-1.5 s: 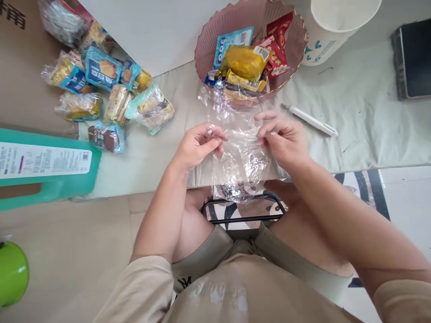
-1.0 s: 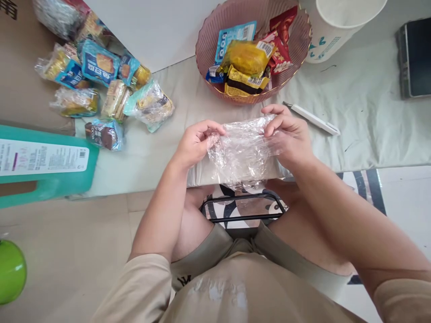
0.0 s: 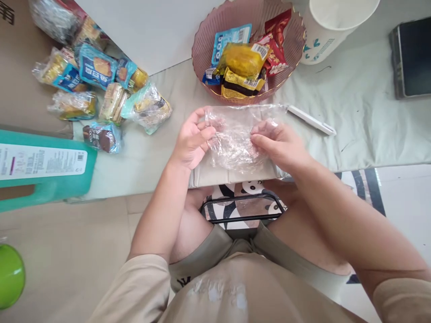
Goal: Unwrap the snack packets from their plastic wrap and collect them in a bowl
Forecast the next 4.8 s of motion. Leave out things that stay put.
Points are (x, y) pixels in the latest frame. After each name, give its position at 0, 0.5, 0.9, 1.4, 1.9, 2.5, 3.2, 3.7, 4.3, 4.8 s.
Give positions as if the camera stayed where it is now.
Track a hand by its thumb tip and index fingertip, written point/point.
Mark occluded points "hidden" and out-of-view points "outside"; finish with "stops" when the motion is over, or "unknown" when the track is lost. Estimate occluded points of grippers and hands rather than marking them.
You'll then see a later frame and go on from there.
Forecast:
clear plastic wrap: (239, 136) (240, 135) (243, 144) (240, 145) (245, 156) (239, 143) (253, 127) outside (328, 21) (328, 21)
left hand: (221, 132)/(213, 116) (222, 128)/(219, 127) (208, 127)/(213, 139) (217, 148)/(220, 130) (225, 139)/(234, 131) (237, 135)/(241, 129) (258, 133)/(245, 125) outside outside (157, 131)/(154, 124)
right hand: (245, 136)/(254, 134) (250, 131)/(251, 133) (265, 131)/(262, 136) (269, 133)/(270, 122) (245, 172)/(254, 177) (245, 147)/(246, 138) (257, 124)/(258, 134) (385, 36)/(359, 58) (426, 14)/(371, 50) (244, 140)/(246, 153)

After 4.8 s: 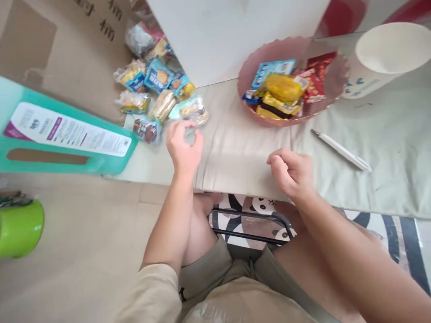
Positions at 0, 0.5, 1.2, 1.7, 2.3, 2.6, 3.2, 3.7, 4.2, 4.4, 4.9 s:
clear plastic wrap: (146, 129) (184, 135) (262, 147) (264, 147) (274, 147) (260, 145) (256, 144) (249, 146) (257, 150) (257, 147) (261, 146)
light blue snack packet: (154, 131) (189, 136) (262, 145) (264, 147) (272, 146) (257, 143) (254, 142) (248, 146) (256, 150) (263, 147) (254, 145)
white utility knife: (342, 151) (342, 151) (333, 142) (307, 146) (312, 144) (298, 150) (275, 159) (315, 146) (323, 151) stops
right hand: (273, 156)/(272, 168) (248, 156)/(247, 166) (328, 147)/(328, 144) (299, 153)/(290, 154) (280, 149)/(298, 157) unknown

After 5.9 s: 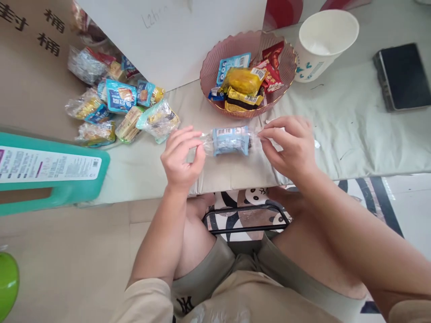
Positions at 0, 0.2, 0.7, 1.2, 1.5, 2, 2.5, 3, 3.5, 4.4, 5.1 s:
clear plastic wrap: (232, 142) (228, 145) (236, 172) (222, 164) (221, 163) (236, 157) (239, 153) (241, 153) (239, 156) (244, 152) (242, 151)
light blue snack packet: (231, 141) (231, 140) (238, 151) (233, 153) (234, 152) (282, 132) (251, 5) (220, 61) (223, 63) stops
brown snack packet: hidden (233, 153) (225, 153) (219, 154) (218, 150) (255, 129) (248, 56) stops
left hand: (199, 144)/(205, 145) (205, 166)/(210, 171) (206, 154)/(210, 146) (194, 122)/(194, 128) (192, 125)/(194, 130) (196, 124)/(198, 129) (201, 118)/(203, 124) (204, 117)/(206, 124) (195, 119)/(198, 123) (208, 126)/(205, 129) (191, 111)/(195, 122)
right hand: (263, 136)/(255, 138) (274, 155)/(263, 160) (263, 158)/(260, 133) (242, 162)/(232, 140) (241, 159)/(233, 142) (274, 146)/(277, 118) (254, 37)/(264, 6) (231, 51)/(226, 32) (279, 137)/(303, 102) unknown

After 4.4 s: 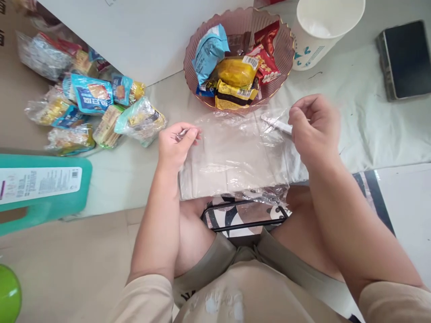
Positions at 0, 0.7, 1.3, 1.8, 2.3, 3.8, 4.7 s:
clear plastic wrap: (239, 154) (237, 154) (234, 144) (229, 149) (233, 157) (238, 156) (238, 154)
left hand: (198, 129)/(196, 131) (178, 114)/(183, 125) (152, 110)/(171, 122) (148, 139)/(152, 128) (178, 158)/(177, 161) (192, 147)/(191, 137) (208, 147)/(214, 141)

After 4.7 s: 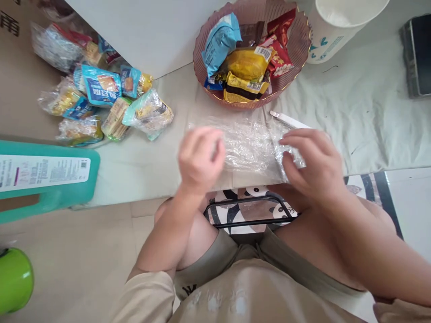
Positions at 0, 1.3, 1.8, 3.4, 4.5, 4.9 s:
clear plastic wrap: (246, 148) (247, 151) (233, 140) (258, 157) (246, 165) (257, 138)
left hand: (216, 139)/(222, 133) (233, 149)/(247, 142) (223, 140)/(237, 129) (220, 116)/(234, 141) (233, 160)/(234, 116) (247, 144)/(236, 140)
right hand: (285, 155)/(272, 141) (350, 151)/(339, 151) (258, 170)/(257, 150) (270, 154)/(272, 162) (262, 157)/(265, 150) (294, 126)/(282, 114)

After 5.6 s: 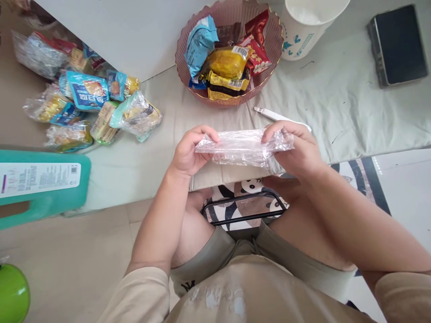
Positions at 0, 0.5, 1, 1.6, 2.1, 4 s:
clear plastic wrap: (241, 146) (235, 142) (239, 145) (242, 151) (243, 157) hidden
left hand: (210, 128)/(212, 142) (217, 141)/(211, 126) (218, 136)/(221, 129) (243, 149)/(239, 150) (242, 147)/(243, 157) outside
right hand: (269, 131)/(264, 144) (265, 131)/(273, 116) (246, 162)/(244, 162) (248, 150)/(252, 126) (243, 156)/(249, 150) (338, 46)/(326, 65)

